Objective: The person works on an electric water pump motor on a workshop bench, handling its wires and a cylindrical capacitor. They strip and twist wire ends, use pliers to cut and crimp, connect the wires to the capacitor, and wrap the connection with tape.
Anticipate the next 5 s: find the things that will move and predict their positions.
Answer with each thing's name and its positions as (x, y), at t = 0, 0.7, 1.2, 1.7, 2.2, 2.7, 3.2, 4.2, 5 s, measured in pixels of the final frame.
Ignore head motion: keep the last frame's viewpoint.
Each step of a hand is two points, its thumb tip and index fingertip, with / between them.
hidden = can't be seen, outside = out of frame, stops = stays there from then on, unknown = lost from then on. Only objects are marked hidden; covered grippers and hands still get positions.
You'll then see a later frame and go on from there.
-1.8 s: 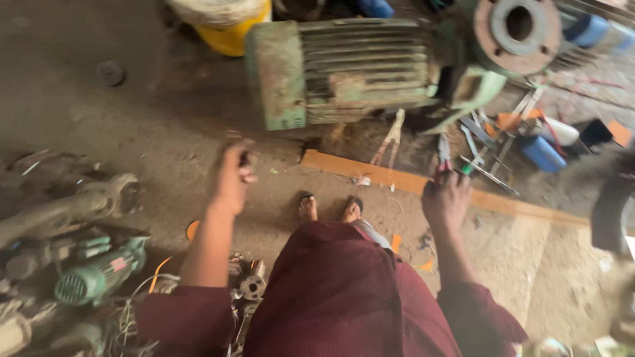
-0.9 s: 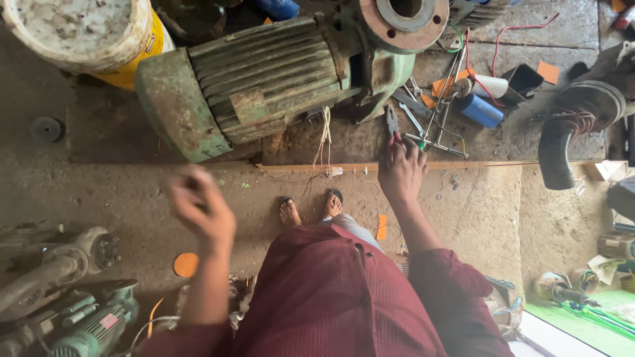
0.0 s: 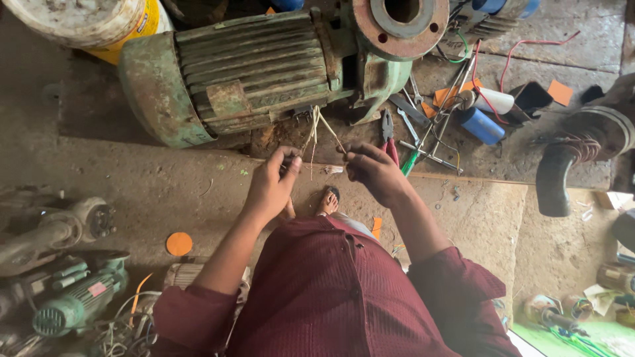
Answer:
bunch of cream-sleeved copper motor wires: (319, 130) (311, 127) (310, 134) (309, 127) (315, 113) (323, 118) (324, 117) (329, 112) (329, 112)
left hand: (299, 163)/(297, 158) (296, 157)/(298, 158) (308, 173)/(310, 176) (308, 160)/(305, 160) (323, 144)/(326, 136) (318, 124)/(321, 121) (326, 129)/(317, 117) (328, 134)/(339, 124) (333, 131)/(340, 119)
right hand: (353, 155)/(347, 149) (341, 152)/(329, 148) (357, 158)/(339, 163) (312, 148)/(312, 153) (332, 140)/(326, 132) (323, 149)/(335, 132) (341, 141)/(337, 134) (343, 139)/(343, 131) (340, 139)/(343, 135)

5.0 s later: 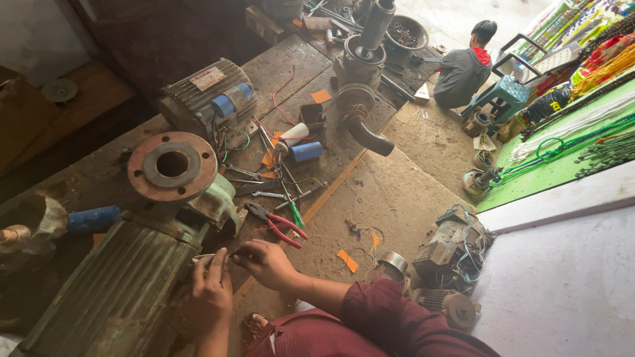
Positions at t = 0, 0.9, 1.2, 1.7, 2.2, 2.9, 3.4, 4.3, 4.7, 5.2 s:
right hand: (235, 261)/(235, 255) (230, 256)/(227, 250) (229, 258)/(228, 252) (228, 259)/(230, 259) (231, 265)/(232, 268) (236, 273)/(229, 257) (256, 277)/(238, 263) (256, 260)/(241, 250) (239, 265)/(236, 255) (255, 275)/(235, 259)

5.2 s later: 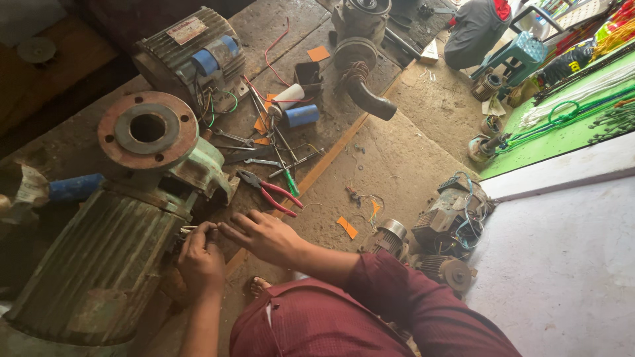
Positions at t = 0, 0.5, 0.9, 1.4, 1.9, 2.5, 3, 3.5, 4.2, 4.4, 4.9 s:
bunch of cream-sleeved copper motor wires: (192, 230) (193, 231) (189, 234) (189, 240) (178, 244) (183, 243) (205, 231) (187, 240) (187, 240) (183, 239) (188, 233)
left hand: (210, 232)/(211, 224) (208, 233)/(209, 225) (206, 235)/(206, 229) (203, 231)/(202, 232) (198, 239)/(198, 230) (194, 217)/(193, 211) (192, 212)/(186, 203) unknown
right hand: (247, 243)/(225, 227) (246, 237)/(244, 231) (240, 240)/(222, 226) (232, 234)/(229, 233) (231, 247)/(209, 227) (251, 228)/(224, 223) (253, 217)/(230, 212) (261, 215)/(244, 205) (252, 221)/(226, 215) (253, 216)/(233, 214) (261, 226)/(245, 203)

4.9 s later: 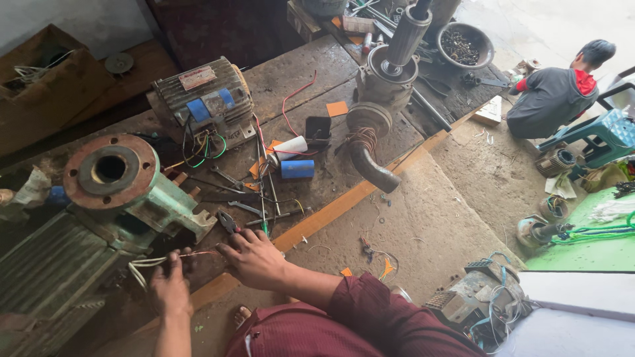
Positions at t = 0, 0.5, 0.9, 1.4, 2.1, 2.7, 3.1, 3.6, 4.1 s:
blue cylindrical capacitor with leads: (297, 170) (297, 170) (297, 170) (297, 170) (300, 168) (290, 168) (305, 225) (319, 224) (341, 226)
white cylindrical capacitor with leads: (291, 149) (291, 149) (291, 149) (291, 149) (291, 149) (291, 149) (291, 149) (280, 150) (271, 150)
left hand: (174, 244)/(179, 243) (181, 272)/(180, 265) (137, 328)/(129, 321) outside outside/(132, 352) (262, 215)/(262, 210) (263, 164)/(292, 177) (279, 150)/(285, 152) (276, 149)/(281, 152)
right hand: (227, 271)/(218, 245) (210, 271)/(199, 261) (215, 266)/(205, 248) (248, 264)/(247, 250) (300, 191)/(302, 161) (272, 175)/(282, 151) (280, 196)/(272, 192) (298, 195)/(298, 202) (325, 206)/(321, 207)

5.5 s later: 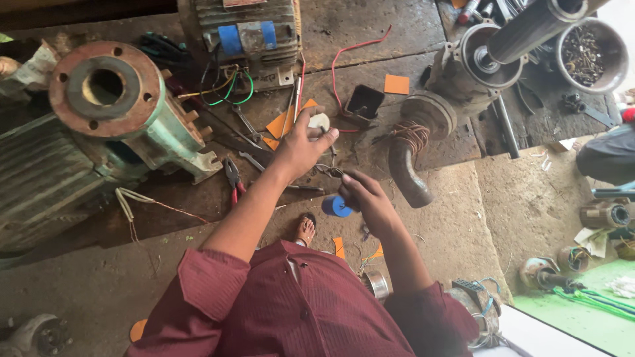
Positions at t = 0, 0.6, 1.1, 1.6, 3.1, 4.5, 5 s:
blue cylindrical capacitor with leads: (336, 205) (346, 195) (350, 185) hidden hidden (423, 298) (249, 250)
white cylindrical capacitor with leads: (319, 124) (323, 133) (321, 131) (324, 125) (318, 92) (296, 96) (296, 96)
left hand: (335, 130)/(322, 111) (328, 150)/(319, 150) (322, 152)/(319, 159) (351, 98)/(339, 115) (322, 79)/(305, 85) (266, 166)/(264, 146) (257, 246)/(268, 217)
right hand: (349, 181)/(342, 173) (346, 166)/(347, 161) (341, 160)/(343, 159) (325, 166)/(324, 161) (331, 193)/(330, 185) (362, 264)/(356, 259) (275, 248)/(279, 238)

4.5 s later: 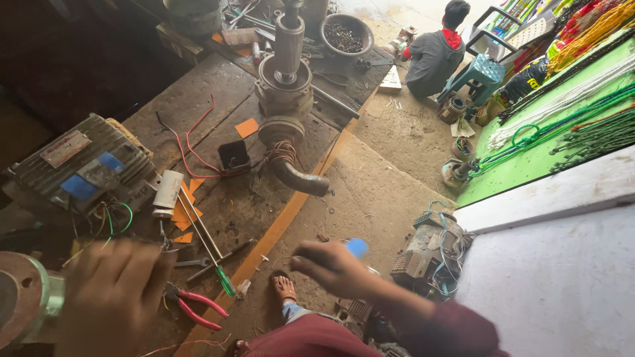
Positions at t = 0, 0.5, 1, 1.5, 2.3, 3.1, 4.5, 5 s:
red-handled pliers: (193, 302) (193, 302) (193, 302) (193, 302) (193, 302) (173, 299) (220, 351) outside
blue cylindrical capacitor with leads: (354, 249) (208, 332) outside outside outside hidden hidden hidden
left hand: (168, 256)/(154, 243) (217, 325)/(209, 296) outside outside outside outside outside/(161, 355) outside/(154, 354)
right hand: (299, 263)/(295, 265) (222, 308)/(221, 298) outside outside (243, 294)/(241, 285) (209, 321)/(195, 295) outside/(230, 342) outside/(205, 352)

